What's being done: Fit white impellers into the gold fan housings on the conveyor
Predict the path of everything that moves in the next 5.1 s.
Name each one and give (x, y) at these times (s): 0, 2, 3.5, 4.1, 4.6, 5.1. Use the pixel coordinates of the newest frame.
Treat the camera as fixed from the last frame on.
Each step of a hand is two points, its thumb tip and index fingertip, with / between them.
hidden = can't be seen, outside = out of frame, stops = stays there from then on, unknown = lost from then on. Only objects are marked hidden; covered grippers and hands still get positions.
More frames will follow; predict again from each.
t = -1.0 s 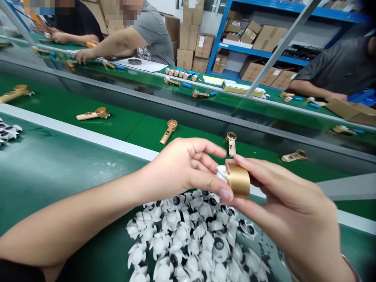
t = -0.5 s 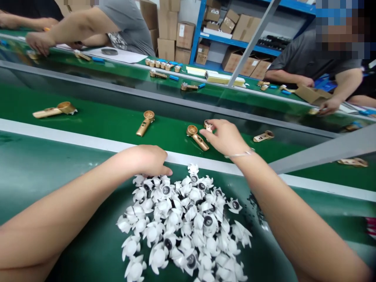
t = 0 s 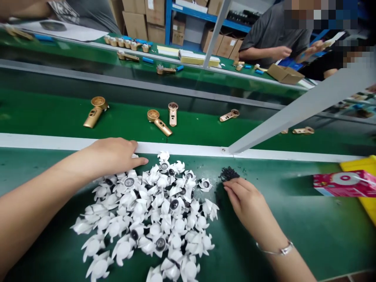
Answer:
gold fan housing: (173, 114) (149, 101) (153, 136) (146, 116) stops
white impeller: (135, 157) (130, 123) hidden hidden hidden hidden
white impeller: hidden hidden hidden (160, 160) (155, 150) (173, 169)
left hand: (145, 160)/(132, 157) (139, 141)/(129, 118) (150, 135)/(138, 126) (153, 161)/(166, 157) (158, 158)/(161, 151) (178, 189)/(176, 162)
right hand: (228, 188)/(223, 186) (152, 120)/(160, 130) (171, 151)/(181, 161) (190, 131)/(190, 127) (227, 193)/(222, 195) (195, 175)/(193, 184)

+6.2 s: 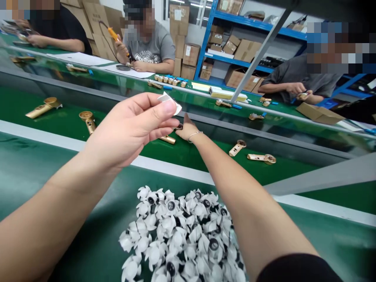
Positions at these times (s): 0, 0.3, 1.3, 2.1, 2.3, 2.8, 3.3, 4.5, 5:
gold fan housing: hidden hidden (216, 197) (228, 200) (230, 200) (231, 193) (232, 203) (221, 158) (217, 155)
white impeller: (170, 104) (177, 112) (213, 177) (216, 183) (215, 184) (215, 181) (222, 190) hidden hidden
white impeller: hidden hidden hidden hidden hidden hidden hidden (154, 195) (162, 204)
left hand: (176, 107)/(171, 110) (187, 122)/(184, 112) (217, 196)/(217, 173) (221, 206)/(227, 182) (223, 207)/(228, 185) (223, 196)/(218, 176) (225, 200)/(221, 179) (158, 205)/(168, 192) unknown

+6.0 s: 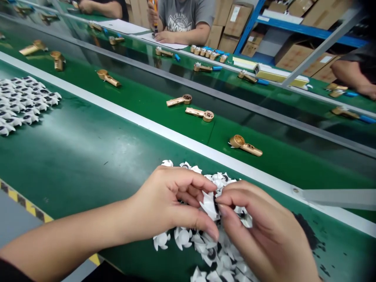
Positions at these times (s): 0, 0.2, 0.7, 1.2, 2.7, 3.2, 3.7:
gold fan housing: (179, 100) (179, 100) (169, 101) (210, 142) (203, 172) (209, 165) (231, 134)
white impeller: (210, 204) (204, 187) (150, 120) (138, 118) (180, 165) (191, 172) hidden
left hand: (218, 236)/(214, 194) (214, 208)/(212, 181) (150, 116)/(157, 114) (150, 131)/(145, 104) (187, 172)/(187, 158) (185, 187)/(191, 160) (164, 166)/(180, 158)
right hand: (224, 204)/(221, 207) (225, 208)/(211, 199) (159, 84)/(163, 81) (185, 142)/(192, 114) (196, 182)/(186, 156) (183, 174)/(186, 147) (231, 136)/(234, 125)

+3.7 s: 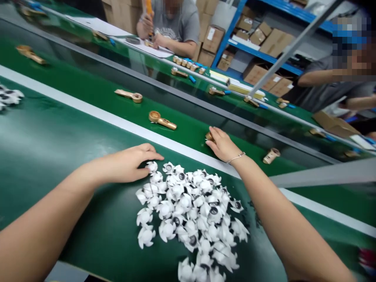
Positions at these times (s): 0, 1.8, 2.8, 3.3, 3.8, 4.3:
gold fan housing: (209, 137) (156, 116) stops
gold fan housing: (129, 96) (129, 96) (147, 124) (205, 182) (249, 212) (239, 212)
white impeller: (152, 167) (146, 143) (63, 101) (175, 182) (245, 222) (239, 222)
left hand: (149, 167)/(164, 159) (146, 150)/(149, 136) (70, 114)/(70, 91) (184, 214)/(186, 168) (257, 269)/(261, 210) (255, 259)/(261, 209)

